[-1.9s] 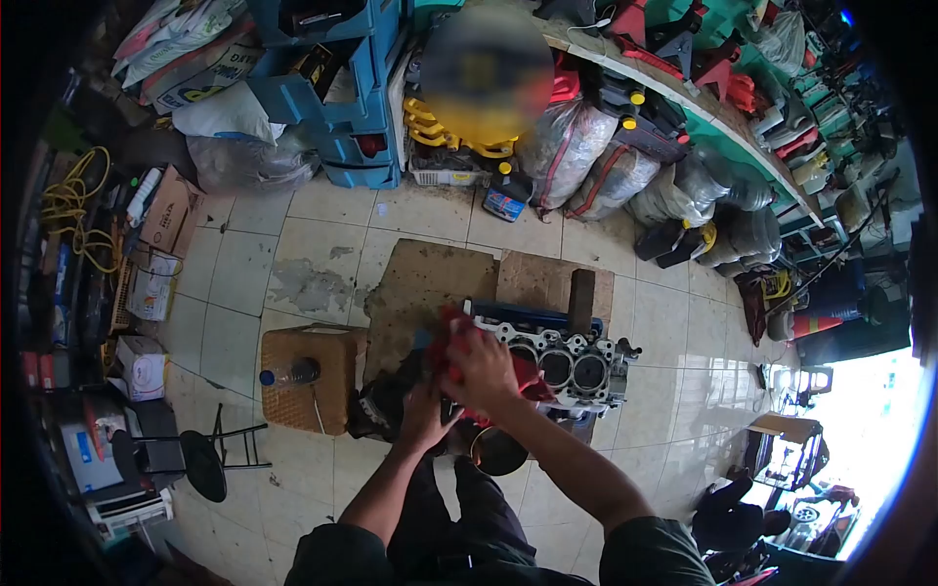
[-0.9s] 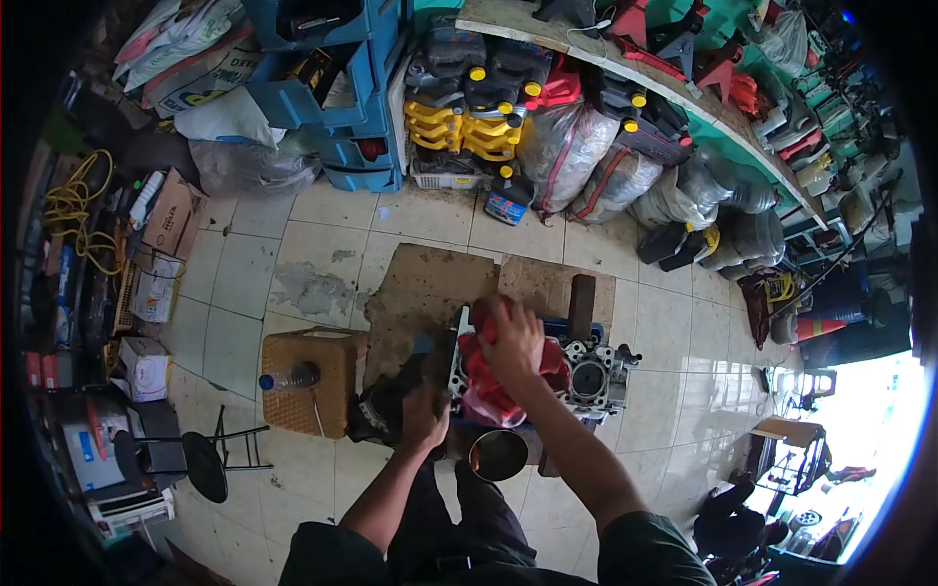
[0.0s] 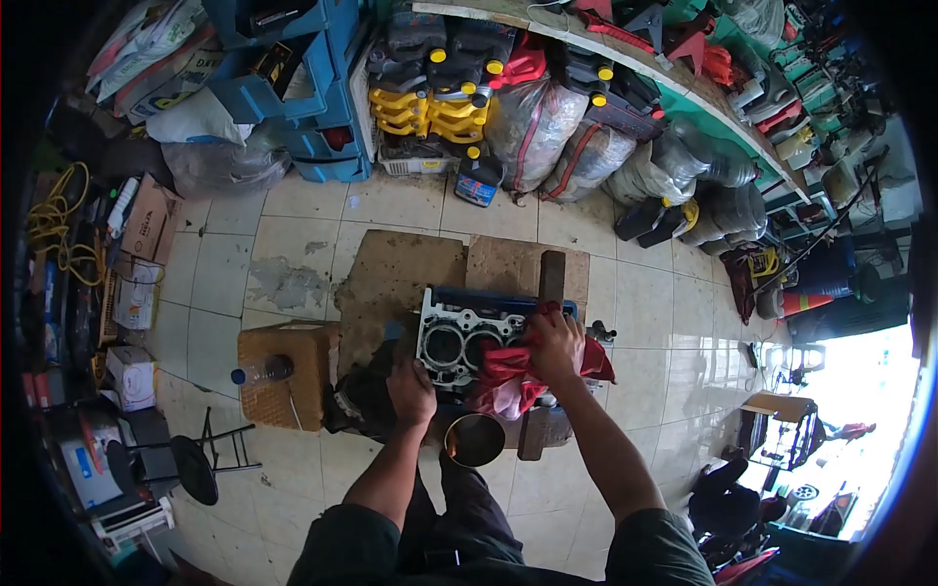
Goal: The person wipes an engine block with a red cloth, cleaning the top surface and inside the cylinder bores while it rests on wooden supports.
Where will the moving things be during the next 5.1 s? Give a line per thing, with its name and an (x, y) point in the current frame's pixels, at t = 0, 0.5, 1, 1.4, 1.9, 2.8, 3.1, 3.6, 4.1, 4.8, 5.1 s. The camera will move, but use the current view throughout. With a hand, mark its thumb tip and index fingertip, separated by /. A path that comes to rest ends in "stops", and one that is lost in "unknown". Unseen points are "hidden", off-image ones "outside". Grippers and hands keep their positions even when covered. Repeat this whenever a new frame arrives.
red cloth: (533, 366) (448, 347) (527, 355) (528, 378) (556, 373) (579, 370) (579, 368) (577, 369) (581, 417) (596, 373) (608, 383)
left hand: (418, 362)/(415, 363) (442, 371)/(423, 357) (418, 360)/(418, 364) stops
right hand: (528, 340)/(533, 323) (421, 324)/(427, 309) (556, 341)/(568, 319) (570, 386)/(583, 366) (563, 338)/(576, 327) (568, 354)/(583, 322) (567, 352)/(593, 319) (569, 351)/(588, 314) (583, 420)/(603, 392) (573, 368)/(601, 346) (606, 383)/(616, 364)

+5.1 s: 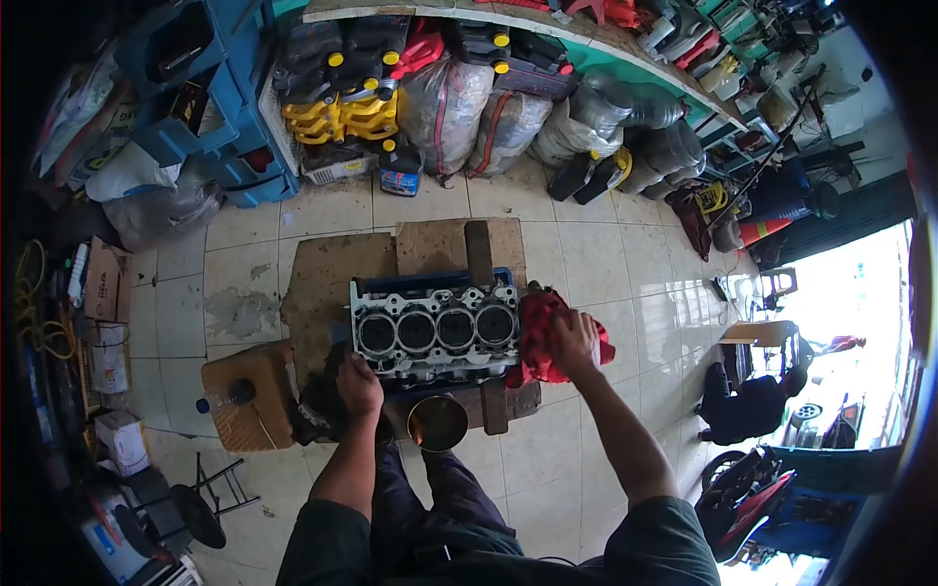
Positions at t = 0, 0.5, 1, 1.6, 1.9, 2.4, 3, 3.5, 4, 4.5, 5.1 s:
red cloth: (551, 338) (535, 341) (540, 348) (534, 323) (538, 330) (550, 346) (554, 336) (565, 321) stops
right hand: (550, 339)/(554, 317) (523, 349)/(537, 307) (540, 348)/(538, 310) (506, 325)/(502, 299) (486, 350)/(482, 325) (502, 354)/(497, 342) (496, 348)/(481, 331) (500, 323)/(495, 318) (493, 322)/(492, 314) (490, 315)/(489, 308) (505, 335)/(501, 325)

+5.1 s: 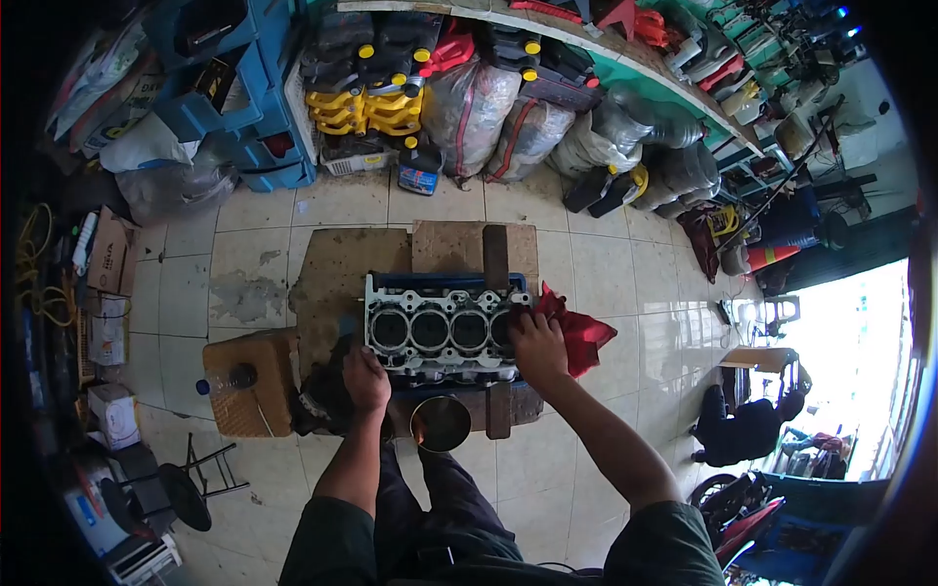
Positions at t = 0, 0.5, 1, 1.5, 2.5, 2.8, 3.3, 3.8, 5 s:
red cloth: (572, 333) (574, 355) (567, 347) (559, 337) (568, 356) (529, 347) (522, 334) (526, 334) (525, 313)
right hand: (519, 340)/(515, 330) (517, 344)/(516, 340) (504, 336)/(504, 336) (500, 322)/(501, 317) (511, 344)/(511, 340) (463, 318)/(466, 310) (456, 337)/(460, 334) (464, 349)/(464, 344) (470, 334)/(464, 323)

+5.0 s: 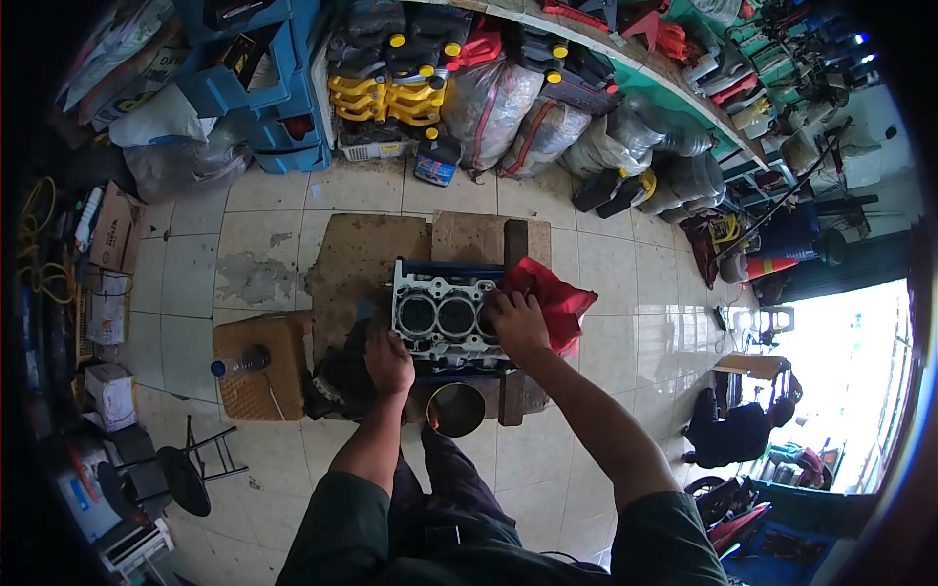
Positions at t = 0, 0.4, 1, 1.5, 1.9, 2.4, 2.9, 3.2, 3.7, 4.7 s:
red cloth: (550, 305) (553, 320) (548, 326) (548, 324) (521, 322) stops
right hand: (497, 322)/(491, 312) (500, 329)/(499, 321) (489, 311)/(487, 301) (482, 316)/(485, 312) (452, 333)/(451, 325) (457, 325)/(456, 324) (453, 317)/(452, 311) (458, 323)/(455, 310) (462, 331)/(461, 324) (455, 323)/(456, 317)

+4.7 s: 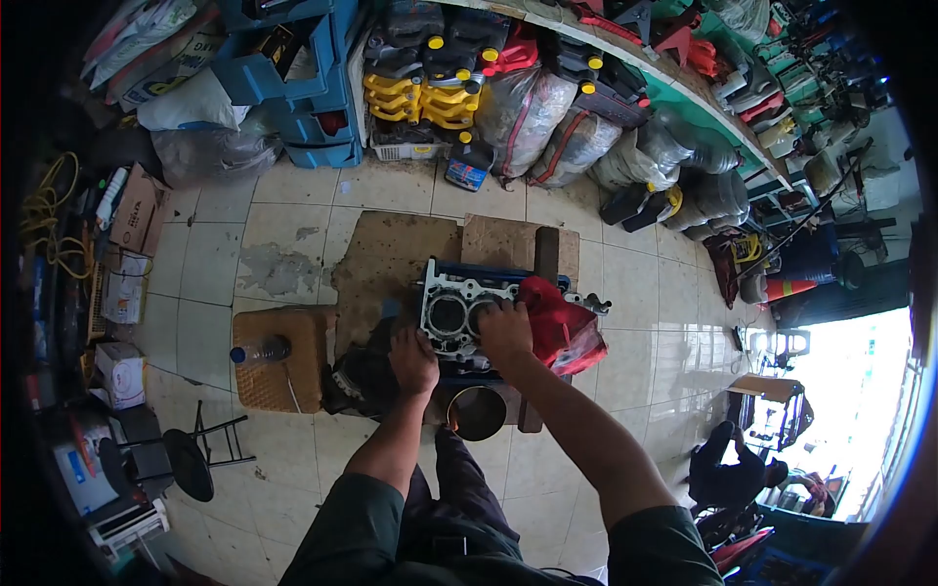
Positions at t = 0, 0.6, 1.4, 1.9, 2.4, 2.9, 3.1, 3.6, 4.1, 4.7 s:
red cloth: (555, 325) (557, 324) (528, 320) (548, 325) (636, 395) (610, 391) (577, 400) (556, 399) (521, 267) (458, 280)
left hand: (421, 331)/(418, 329) (420, 331)/(418, 329) (419, 330)/(413, 320) (419, 332)/(414, 326) (528, 387)/(489, 313) (608, 437)/(596, 353) (572, 427)/(567, 369) (558, 428)/(546, 385) (433, 364)/(417, 325) (437, 334)/(422, 322)
right hand: (485, 326)/(486, 319) (485, 324)/(486, 321) (450, 320)/(450, 313) (485, 316)/(490, 316) (675, 354)/(670, 347) (643, 354)/(614, 339) (624, 361)/(602, 346) (562, 389)/(567, 366) (508, 298)/(516, 238) (408, 321)/(428, 258)

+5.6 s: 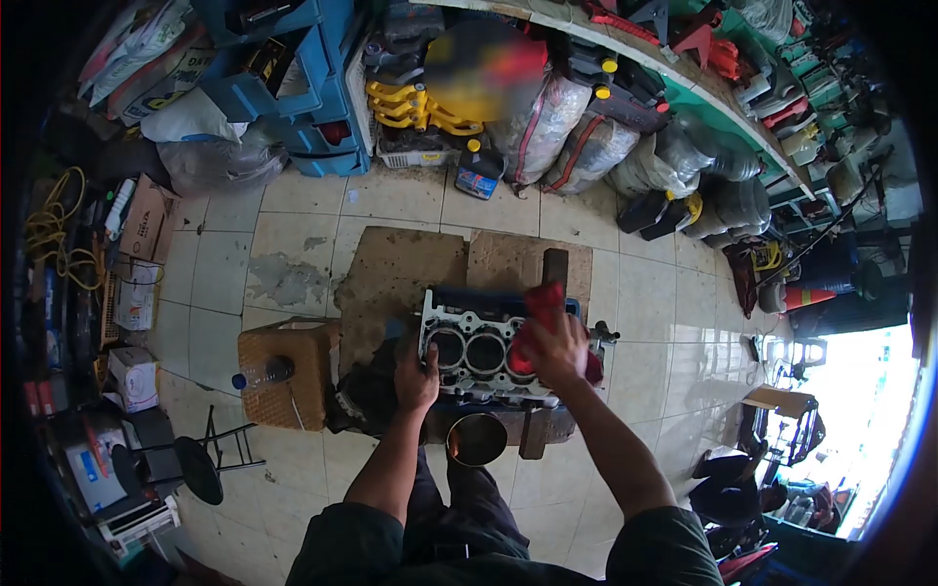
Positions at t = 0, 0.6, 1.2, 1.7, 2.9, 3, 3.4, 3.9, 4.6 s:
red cloth: (548, 334) (450, 315) (617, 351) (464, 326) (593, 367) (599, 394) (637, 384) (612, 351) (607, 385)
right hand: (523, 350)/(530, 321) (411, 324)/(412, 294) (602, 350)/(613, 325) (419, 339)/(414, 313) (576, 367)/(593, 349) (576, 407)/(592, 387) (630, 359)/(645, 348) (597, 328)/(596, 319) (587, 385)/(600, 363)

